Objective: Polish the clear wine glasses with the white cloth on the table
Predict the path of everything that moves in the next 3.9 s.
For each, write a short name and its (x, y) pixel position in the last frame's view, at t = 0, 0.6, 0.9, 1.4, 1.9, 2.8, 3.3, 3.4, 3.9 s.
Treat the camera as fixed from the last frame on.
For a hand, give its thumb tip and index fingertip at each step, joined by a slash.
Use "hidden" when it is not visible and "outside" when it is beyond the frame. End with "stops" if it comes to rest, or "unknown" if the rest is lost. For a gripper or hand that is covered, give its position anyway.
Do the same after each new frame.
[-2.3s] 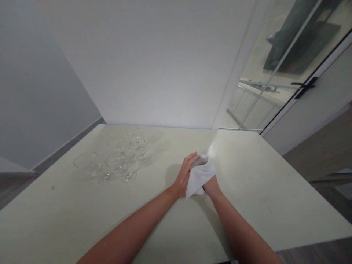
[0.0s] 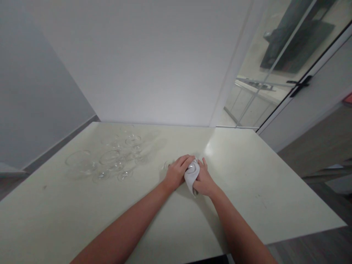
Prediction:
white cloth: (192, 176) (191, 175) (191, 176) (190, 173) (194, 170) (202, 164) (195, 167) (193, 170) (194, 174)
clear wine glass: (186, 167) (188, 166) (187, 167) (186, 165) (184, 165) (186, 161) (184, 158) (188, 157) (194, 160)
left hand: (189, 170)/(195, 158) (190, 168)/(194, 157) (189, 168)/(193, 157) (189, 167)/(193, 156) (188, 166)/(192, 157) (194, 169)/(186, 153) (190, 163)/(186, 155) (188, 163)/(189, 153) (188, 165)/(191, 156)

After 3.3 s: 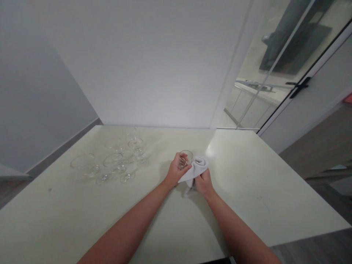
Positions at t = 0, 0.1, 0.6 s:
clear wine glass: (185, 160) (189, 159) (195, 162)
right hand: (192, 169)/(189, 167) (189, 171)/(188, 165) (189, 171)/(193, 159)

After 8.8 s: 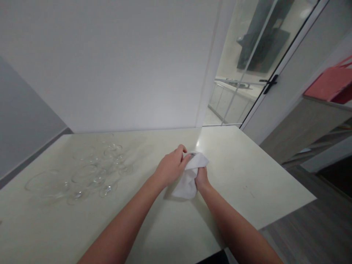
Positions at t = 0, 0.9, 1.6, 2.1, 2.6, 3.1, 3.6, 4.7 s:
white cloth: (189, 176) (192, 171) (183, 175) (171, 188) (194, 178) (194, 177) (170, 185) (190, 183)
clear wine glass: (189, 158) (197, 158) (188, 157) (178, 141) (202, 142) (207, 143) (206, 146) (206, 146)
clear wine glass: (116, 156) (116, 156) (116, 156) (116, 156) (116, 156) (116, 156) (116, 156) (175, 171)
left hand: (189, 154)/(187, 155) (194, 165)/(199, 151) (195, 158)/(184, 151) (185, 140)/(174, 134) (207, 142)/(201, 134) (212, 143)/(207, 133) (197, 140)/(187, 124) (185, 174)/(182, 169)
right hand: (197, 159)/(192, 158) (187, 163)/(192, 153) (183, 167)/(178, 161) (172, 191)/(173, 189) (172, 188)/(169, 183) (169, 189)/(164, 181) (173, 186)/(173, 188) (175, 165)/(173, 166)

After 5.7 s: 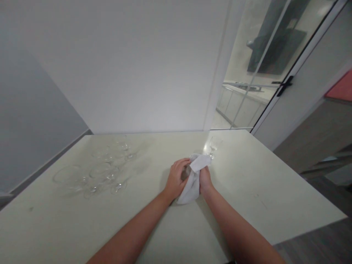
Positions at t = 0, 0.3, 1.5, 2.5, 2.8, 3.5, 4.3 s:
clear wine glass: (187, 172) (186, 168) (186, 167) (190, 167) (192, 167) (194, 167) (189, 168)

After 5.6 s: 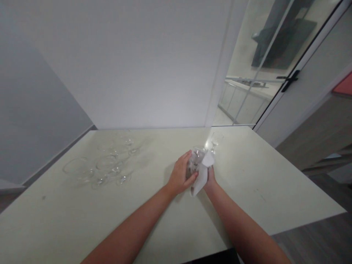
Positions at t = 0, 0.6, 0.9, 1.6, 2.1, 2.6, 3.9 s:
white cloth: (202, 172) (196, 170) (195, 172) (196, 172) (197, 171) (201, 174) (198, 172)
right hand: (202, 156)/(194, 155) (196, 157)/(190, 158) (195, 158)/(190, 159) (197, 159)/(191, 157) (195, 160)/(192, 156) (200, 157)/(192, 158) (197, 160)/(191, 158)

